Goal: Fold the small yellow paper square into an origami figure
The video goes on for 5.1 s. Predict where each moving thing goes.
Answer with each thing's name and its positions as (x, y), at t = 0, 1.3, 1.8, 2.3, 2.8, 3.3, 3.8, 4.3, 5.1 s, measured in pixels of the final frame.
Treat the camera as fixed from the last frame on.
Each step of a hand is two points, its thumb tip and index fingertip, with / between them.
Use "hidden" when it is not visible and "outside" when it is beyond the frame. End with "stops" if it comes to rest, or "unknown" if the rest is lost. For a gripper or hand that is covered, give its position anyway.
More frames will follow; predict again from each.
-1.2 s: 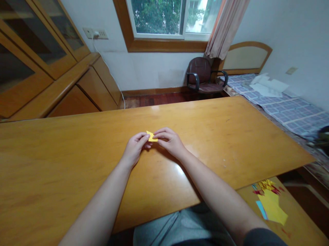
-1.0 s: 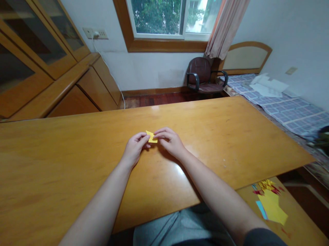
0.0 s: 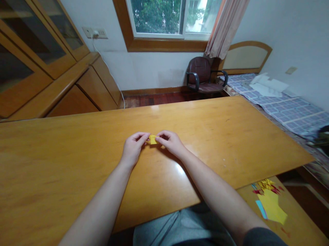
left hand: (149, 135)/(150, 138) (147, 134)/(147, 136) (148, 135)/(147, 137) (147, 135)/(147, 137) (148, 135)/(148, 137) (152, 138)/(151, 141) (155, 140)/(154, 135) (155, 143)/(156, 134) (152, 140)/(154, 138)
right hand: (156, 139)/(156, 140) (155, 141)/(154, 133) (154, 143)/(153, 133) (154, 145)/(152, 134) (152, 144)/(153, 135) (155, 140)/(153, 138) (159, 140)/(156, 134) (159, 140)/(157, 131) (156, 141)/(154, 133)

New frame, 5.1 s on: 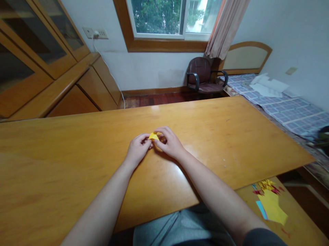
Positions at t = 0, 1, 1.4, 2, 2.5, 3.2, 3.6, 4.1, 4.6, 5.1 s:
left hand: (152, 140)/(154, 138) (150, 138)/(150, 130) (151, 139)/(154, 135) (152, 141)/(154, 138) (151, 142)/(154, 140) (153, 140)/(153, 137) (152, 138)/(150, 135) (153, 139)/(147, 130) (150, 136)/(147, 134) (148, 135)/(146, 132)

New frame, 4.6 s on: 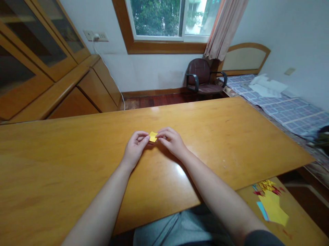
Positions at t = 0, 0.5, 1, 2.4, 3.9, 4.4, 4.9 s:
small folded yellow paper: (153, 137) (151, 133) (155, 139) (152, 144) (153, 136) stops
left hand: (150, 138)/(147, 136) (148, 137)/(146, 133) (154, 139)/(153, 137) (153, 139)/(153, 138) (153, 141)/(151, 133) (153, 141)/(151, 134) (153, 141)/(151, 139)
right hand: (160, 138)/(156, 139) (159, 138)/(158, 129) (158, 138)/(159, 141) (155, 142)/(156, 145) (156, 141)/(154, 141) stops

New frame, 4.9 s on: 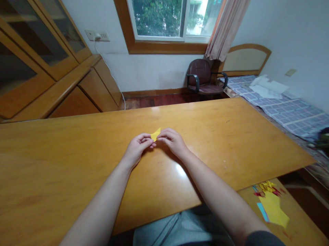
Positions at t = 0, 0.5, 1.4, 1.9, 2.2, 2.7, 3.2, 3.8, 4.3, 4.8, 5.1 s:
right hand: (159, 139)/(158, 140) (159, 138)/(159, 138) (159, 138)/(160, 133) (159, 138)/(161, 131) (159, 138)/(161, 131) (159, 138)/(162, 131) (158, 139)/(161, 132) (157, 139)/(160, 130) stops

